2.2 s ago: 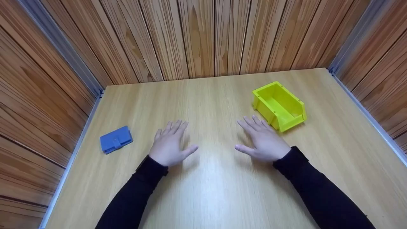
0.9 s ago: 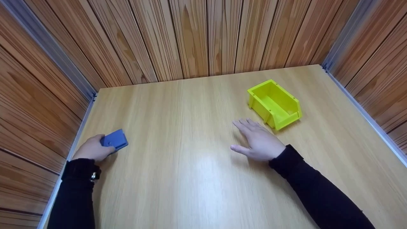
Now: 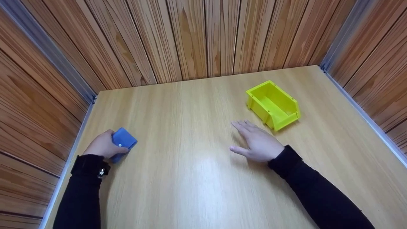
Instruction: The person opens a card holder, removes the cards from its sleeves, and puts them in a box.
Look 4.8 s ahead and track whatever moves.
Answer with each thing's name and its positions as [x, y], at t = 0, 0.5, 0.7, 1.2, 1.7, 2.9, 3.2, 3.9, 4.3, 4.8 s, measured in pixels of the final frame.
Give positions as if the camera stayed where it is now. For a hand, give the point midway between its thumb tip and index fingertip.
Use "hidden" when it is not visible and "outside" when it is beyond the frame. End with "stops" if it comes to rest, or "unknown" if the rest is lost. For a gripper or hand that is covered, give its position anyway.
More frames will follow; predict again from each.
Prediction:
blue card holder: [122, 144] [154, 132] [171, 132] [202, 133] [210, 139] [216, 145] [216, 145] [219, 148] [219, 149] [214, 145]
left hand: [124, 142] [159, 128] [176, 127] [205, 128] [213, 133] [215, 139] [216, 140] [218, 142] [219, 144] [213, 138]

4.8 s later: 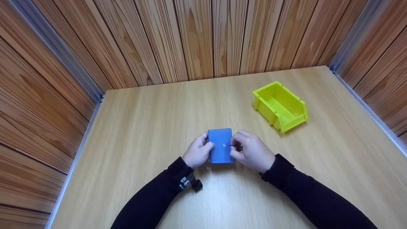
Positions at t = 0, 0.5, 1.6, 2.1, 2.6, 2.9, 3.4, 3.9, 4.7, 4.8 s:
left hand: [219, 139] [215, 135] [217, 136] [225, 137] [229, 146] [226, 143] [210, 140] [206, 143] stops
right hand: [236, 148] [238, 141] [235, 143] [234, 144] [232, 149] [233, 148] [237, 146] [242, 143] [250, 144] [250, 143]

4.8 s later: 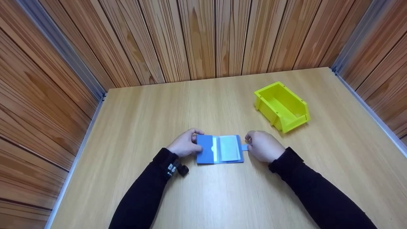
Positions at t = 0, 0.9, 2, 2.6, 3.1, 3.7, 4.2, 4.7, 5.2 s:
right hand: [251, 143] [232, 148] [226, 143] [218, 159] [219, 166] [219, 147] [220, 143] [222, 147] [224, 148]

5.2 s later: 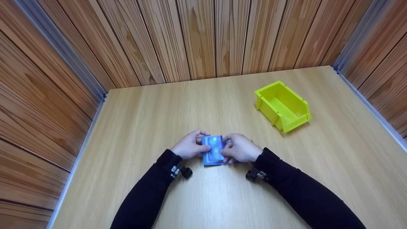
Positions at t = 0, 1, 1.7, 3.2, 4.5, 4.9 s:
dark blue card: [216, 149] [225, 145] [230, 138] [289, 98] [281, 114] [281, 114]
right hand: [224, 149] [235, 145] [239, 138] [299, 97] [287, 98] [254, 112]

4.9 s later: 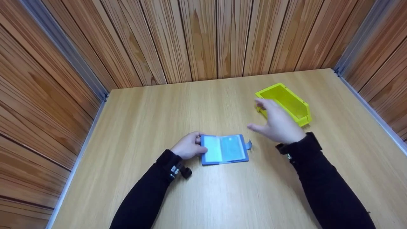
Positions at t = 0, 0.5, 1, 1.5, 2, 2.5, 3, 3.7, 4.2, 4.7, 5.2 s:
light blue card with black stripe: [231, 148] [231, 148] [231, 148] [231, 148] [231, 148] [224, 145] [215, 148] stops
right hand: [254, 114] [235, 144] [235, 146] [235, 147] [234, 147] [223, 143] [216, 165] [220, 151] [223, 143] stops

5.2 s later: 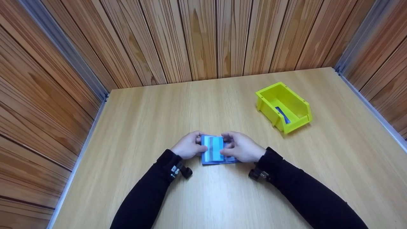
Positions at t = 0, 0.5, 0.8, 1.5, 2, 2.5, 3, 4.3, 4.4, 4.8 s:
light blue card with black stripe: [216, 149] [217, 149] [220, 149] [226, 147] [235, 128] [279, 96] [290, 100] [281, 111] stops
right hand: [223, 144] [225, 145] [227, 144] [232, 140] [245, 125] [291, 96] [301, 99] [288, 109] [288, 109] [290, 106]

